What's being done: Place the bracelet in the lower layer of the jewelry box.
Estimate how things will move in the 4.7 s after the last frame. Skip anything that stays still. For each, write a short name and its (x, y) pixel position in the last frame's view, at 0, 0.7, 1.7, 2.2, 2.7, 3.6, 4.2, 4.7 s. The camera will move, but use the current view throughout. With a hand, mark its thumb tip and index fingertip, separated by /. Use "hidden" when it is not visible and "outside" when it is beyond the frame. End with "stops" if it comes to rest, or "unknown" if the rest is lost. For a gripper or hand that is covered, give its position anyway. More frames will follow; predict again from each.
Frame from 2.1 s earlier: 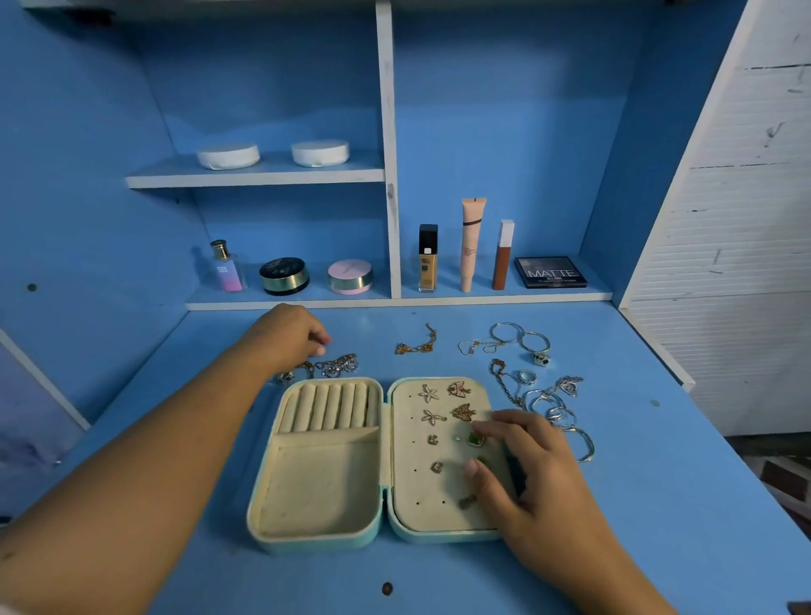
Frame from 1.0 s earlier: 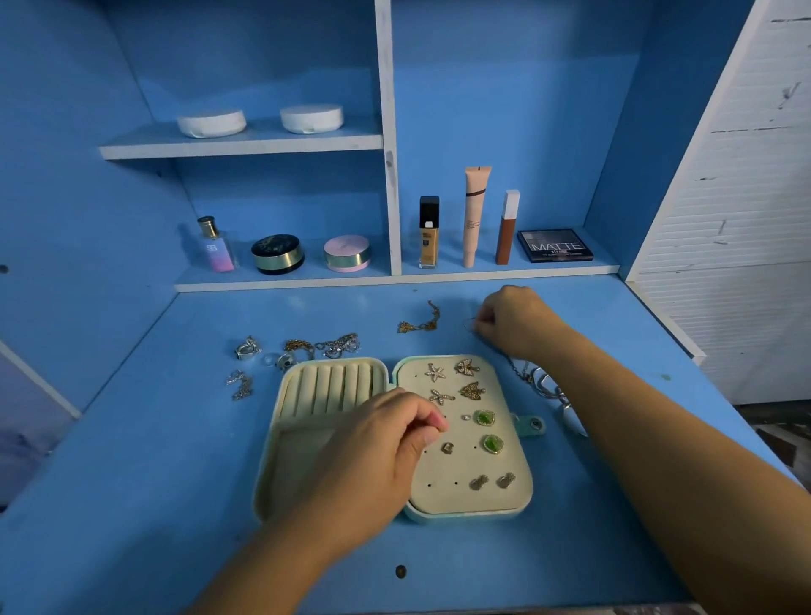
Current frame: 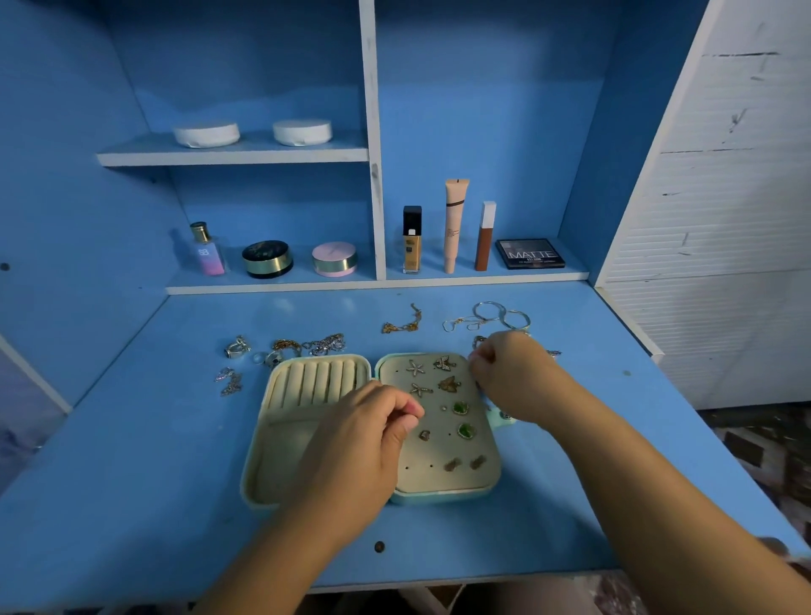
left hand: (414, 410)/(424, 412) (435, 416)/(442, 408) (473, 484)/(445, 407) (420, 448)/(407, 393) (403, 447)/(395, 397) stops
right hand: (478, 358)/(484, 377) (481, 340)/(484, 356) (485, 338)/(470, 348) (437, 387)/(431, 398) (412, 394)/(405, 402) (404, 392)/(397, 405) (403, 391)/(392, 405) (397, 392)/(392, 402)

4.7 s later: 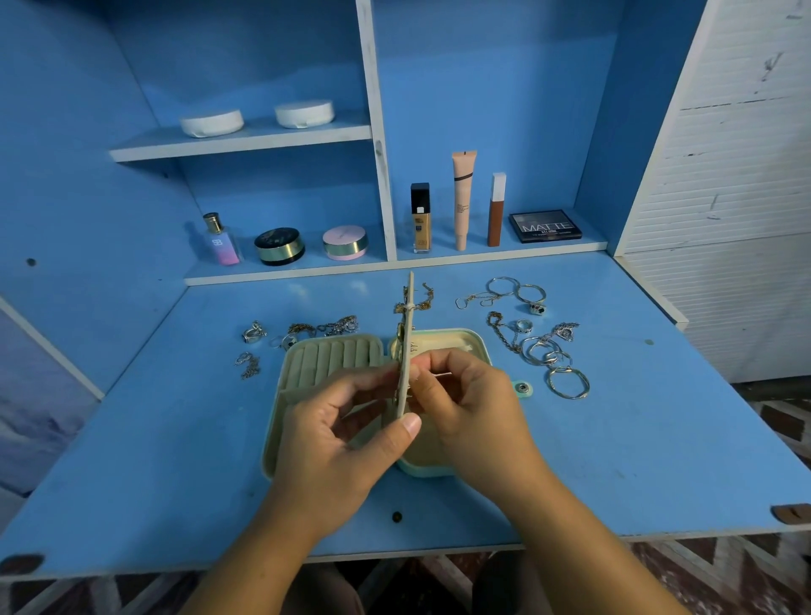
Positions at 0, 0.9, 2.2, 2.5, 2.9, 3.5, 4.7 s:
gold hoop bracelet: (503, 287) (503, 287) (503, 287) (503, 287) (503, 287) (541, 275) hidden
left hand: (414, 421)/(406, 372) (438, 429)/(424, 369) (435, 420)/(418, 355) (433, 418)/(416, 356) (431, 414)/(417, 354) stops
right hand: (407, 366)/(402, 376) (461, 336)/(435, 357) (547, 278)/(540, 281) (544, 280)/(543, 283) (553, 280)/(554, 296) (556, 255)/(534, 264) (589, 356)/(598, 374)

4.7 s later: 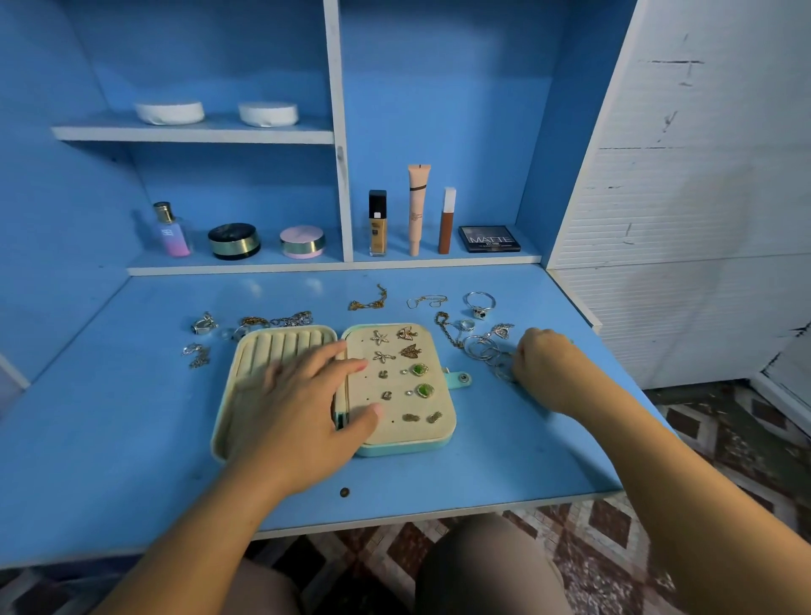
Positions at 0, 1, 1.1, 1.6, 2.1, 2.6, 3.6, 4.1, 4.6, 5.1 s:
gold hoop bracelet: hidden (260, 389) (258, 391) (264, 411) stops
gold hoop bracelet: hidden (315, 356) (321, 355) (297, 394) (297, 402) stops
silver hoop bracelet: (479, 301) (479, 301) (479, 301) (479, 301) (479, 301) (491, 313) (521, 344) (527, 360) (522, 363) (518, 363)
left hand: (385, 393)/(371, 346) (245, 363)/(248, 372) (239, 366)/(239, 378) (256, 373)/(254, 328) (227, 395)/(224, 361) (227, 395)/(223, 360) (270, 339)/(275, 323) (479, 336)/(469, 316) (473, 330)/(466, 332) (456, 314)/(445, 319)
right hand: (520, 351)/(527, 366) (324, 328)/(328, 338) (332, 329)/(332, 340) (303, 359)/(313, 357) (301, 374)/(311, 369) (483, 289)/(482, 289) (529, 323)/(515, 323) (540, 339)/(527, 338) (534, 341)/(521, 338) (530, 342)/(518, 339)

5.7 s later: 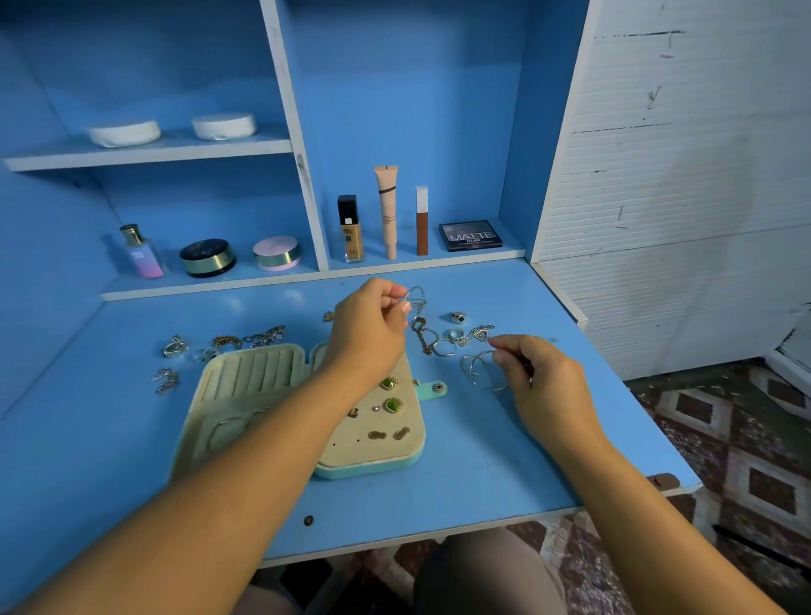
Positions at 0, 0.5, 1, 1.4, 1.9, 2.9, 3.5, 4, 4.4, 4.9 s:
silver hoop bracelet: (490, 370) (365, 378) (270, 411) (246, 439) (251, 460) stops
silver hoop bracelet: (408, 304) (236, 414) (225, 459) (222, 465) stops
small silver hoop bracelet: (473, 366) (473, 366) (473, 366) (473, 366) (473, 366) (483, 356) (494, 349) (486, 357) (411, 364) (259, 427)
small silver hoop bracelet: (444, 346) (444, 346) (444, 346) (444, 346) (444, 346) (444, 346) (443, 352) (427, 336) (231, 395) (231, 445)
left hand: (402, 299)/(404, 297) (233, 383)/(246, 382) (235, 423)/(238, 414) (185, 434)/(183, 394) (183, 430)/(193, 394) (434, 344)/(422, 314) (455, 340)/(448, 334) (414, 309)/(409, 312) (232, 380)/(245, 377) (231, 419)/(237, 408)
right hand: (499, 353)/(490, 341) (386, 357)/(365, 345) (298, 386)/(284, 377) (255, 400)/(241, 401) (277, 392)/(267, 389) (476, 350)/(479, 354) (495, 339)/(488, 329) (490, 344)/(480, 339) (415, 353)/(407, 347) (285, 407)/(276, 399)

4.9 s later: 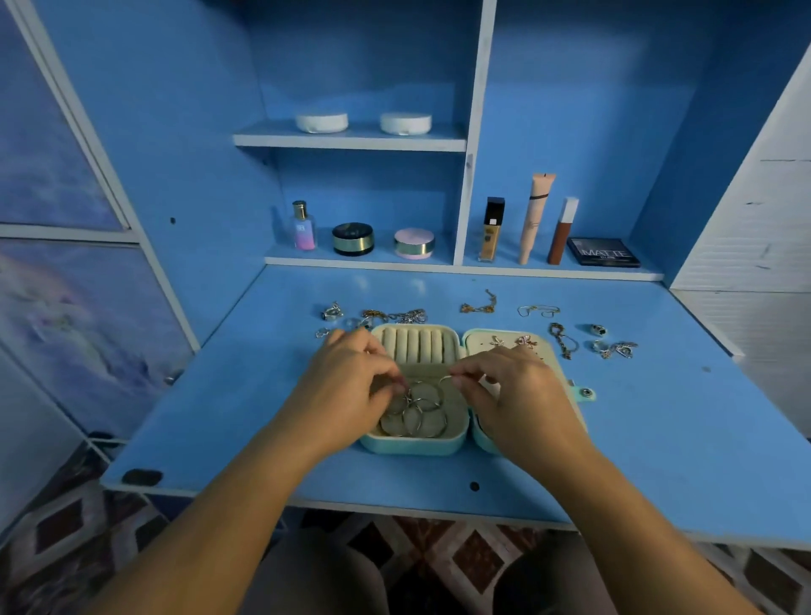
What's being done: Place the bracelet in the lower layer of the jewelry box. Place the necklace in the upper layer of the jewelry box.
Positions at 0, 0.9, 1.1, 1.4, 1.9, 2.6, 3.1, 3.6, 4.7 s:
turquoise jewelry box: (464, 389) (464, 389) (464, 389) (464, 389) (466, 388) (467, 411) (466, 412) (469, 403) (469, 406)
small silver hoop bracelet: (438, 392) (411, 413) (410, 412) (514, 439) (514, 439) (514, 439) (514, 439) (514, 439) hidden
left hand: (402, 381)/(404, 374) (357, 381)/(359, 349) (358, 380)/(359, 347) (345, 375)/(357, 334) (365, 415)/(381, 380) (429, 382)/(406, 325) (402, 363)/(414, 330) (393, 342)/(411, 334) (416, 322)/(418, 314)
right hand: (458, 379)/(451, 370) (412, 386)/(406, 380) (409, 400)/(412, 386) (512, 411)/(528, 385) (524, 391)/(562, 360) (507, 336)/(511, 309) (470, 305)/(475, 318) (473, 307)/(477, 286) (557, 305)/(550, 298)

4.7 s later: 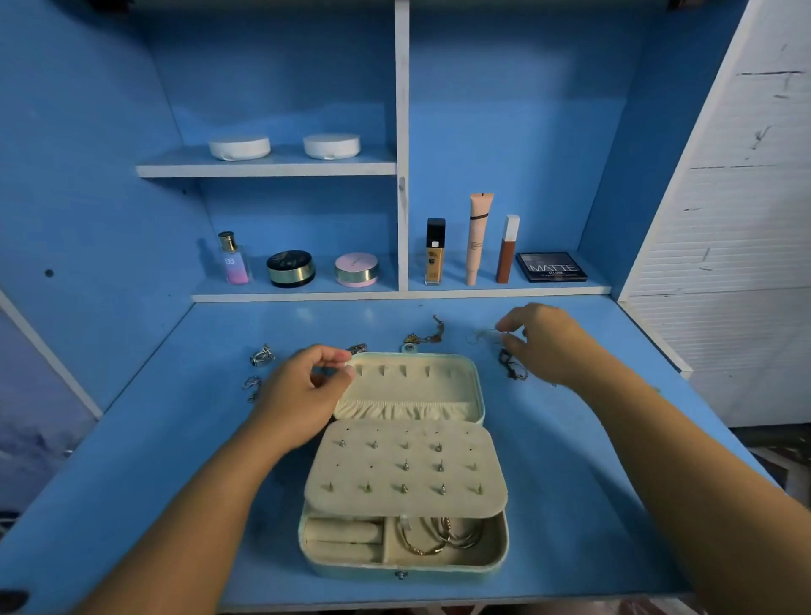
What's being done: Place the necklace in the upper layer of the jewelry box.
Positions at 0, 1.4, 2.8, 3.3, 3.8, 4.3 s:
thin silver necklace: (489, 335) (440, 359) (435, 338) (450, 369) (445, 379) (450, 377)
left hand: (350, 365)/(352, 355) (391, 366)/(395, 348) (427, 325)/(424, 335) (447, 390)/(447, 390) (439, 390)/(442, 392) (440, 399)/(451, 373)
right hand: (503, 332)/(497, 324) (439, 333)/(436, 346) (453, 344)/(436, 341) (451, 339)/(451, 343) (453, 354)/(445, 351) (461, 345)/(460, 338)

